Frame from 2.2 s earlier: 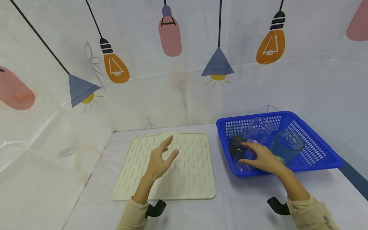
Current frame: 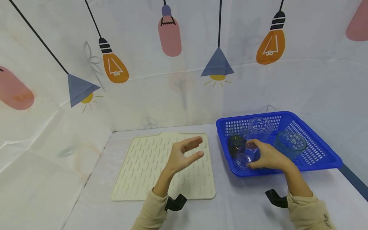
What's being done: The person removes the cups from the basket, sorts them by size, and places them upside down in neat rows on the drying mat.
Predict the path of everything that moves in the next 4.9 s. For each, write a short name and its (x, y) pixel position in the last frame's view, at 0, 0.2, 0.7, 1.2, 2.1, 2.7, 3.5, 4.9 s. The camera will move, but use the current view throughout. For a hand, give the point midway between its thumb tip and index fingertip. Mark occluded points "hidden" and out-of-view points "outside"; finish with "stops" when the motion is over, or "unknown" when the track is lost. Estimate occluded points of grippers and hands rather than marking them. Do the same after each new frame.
small clear glass: (247, 157) (251, 150) (246, 142) (235, 142) (220, 143) (216, 146) (212, 148) (208, 142)
left hand: (203, 147) (204, 147) (209, 147) (214, 147) (215, 145) (214, 144) (216, 145) (210, 140)
right hand: (249, 156) (252, 150) (248, 140) (236, 139) (222, 141) (217, 141) (215, 142) (227, 143)

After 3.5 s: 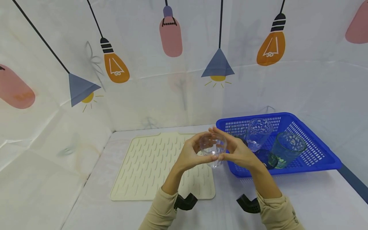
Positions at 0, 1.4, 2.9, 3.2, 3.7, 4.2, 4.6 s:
small clear glass: (213, 148) (208, 142) (212, 137) (215, 136) (216, 132) stops
left hand: (216, 145) (210, 140) (203, 134) (201, 139) (190, 163) (151, 178) (124, 180)
right hand: (216, 142) (227, 143) (217, 141) (221, 138) (223, 134) stops

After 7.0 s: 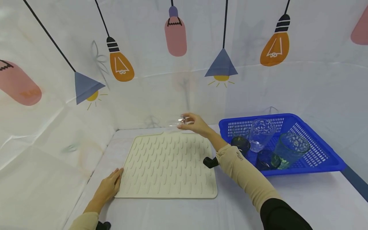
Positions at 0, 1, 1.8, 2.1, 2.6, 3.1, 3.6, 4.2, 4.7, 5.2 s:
small clear glass: (177, 124) (164, 136) (157, 142) (154, 143) (149, 144) (145, 144) stops
right hand: (180, 121) (163, 136) (155, 141) (152, 143) (146, 141) (141, 141) (143, 140) (140, 141) (144, 141) (153, 138)

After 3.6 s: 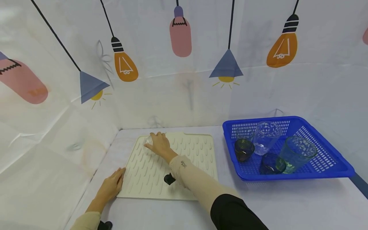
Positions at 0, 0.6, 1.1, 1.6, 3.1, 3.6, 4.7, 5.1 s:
right hand: (146, 140) (143, 141) (147, 142) (156, 139) (182, 134) (204, 135) (266, 149) (268, 154)

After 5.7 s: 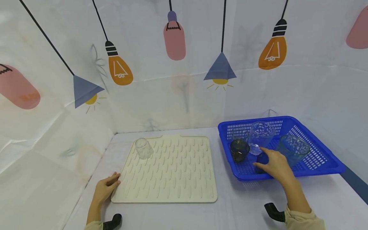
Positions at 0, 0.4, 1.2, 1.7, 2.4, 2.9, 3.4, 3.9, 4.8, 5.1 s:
smoky gray glass: (263, 162) (262, 162) (254, 161) (258, 152) (262, 147) (260, 145) (259, 145) (253, 143) (237, 145) (231, 145)
left hand: (118, 180) (117, 180) (117, 180) (117, 180) (117, 180) (117, 180) (117, 178) (125, 167) (159, 159) (172, 158)
right hand: (260, 158) (259, 161) (256, 164) (259, 151) (264, 144) (260, 148) (259, 147) (252, 146) (236, 149) (229, 150)

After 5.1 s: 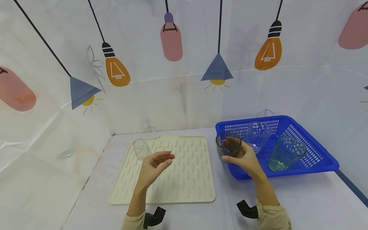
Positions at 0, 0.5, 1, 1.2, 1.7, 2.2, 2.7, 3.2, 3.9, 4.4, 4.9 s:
smoky gray glass: (229, 146) (220, 149) (216, 151) (214, 151) (211, 152) (211, 156) (210, 157) (210, 149) (212, 151) (210, 149) (208, 145)
left hand: (170, 159) (188, 153) (203, 151) (207, 151) (214, 151) (215, 155) (216, 160) (205, 147) (204, 150) (195, 156) (159, 174)
right hand: (226, 150) (218, 153) (214, 155) (213, 156) (211, 157) (208, 162) (210, 163) (224, 151) (218, 150) (217, 147) (215, 143)

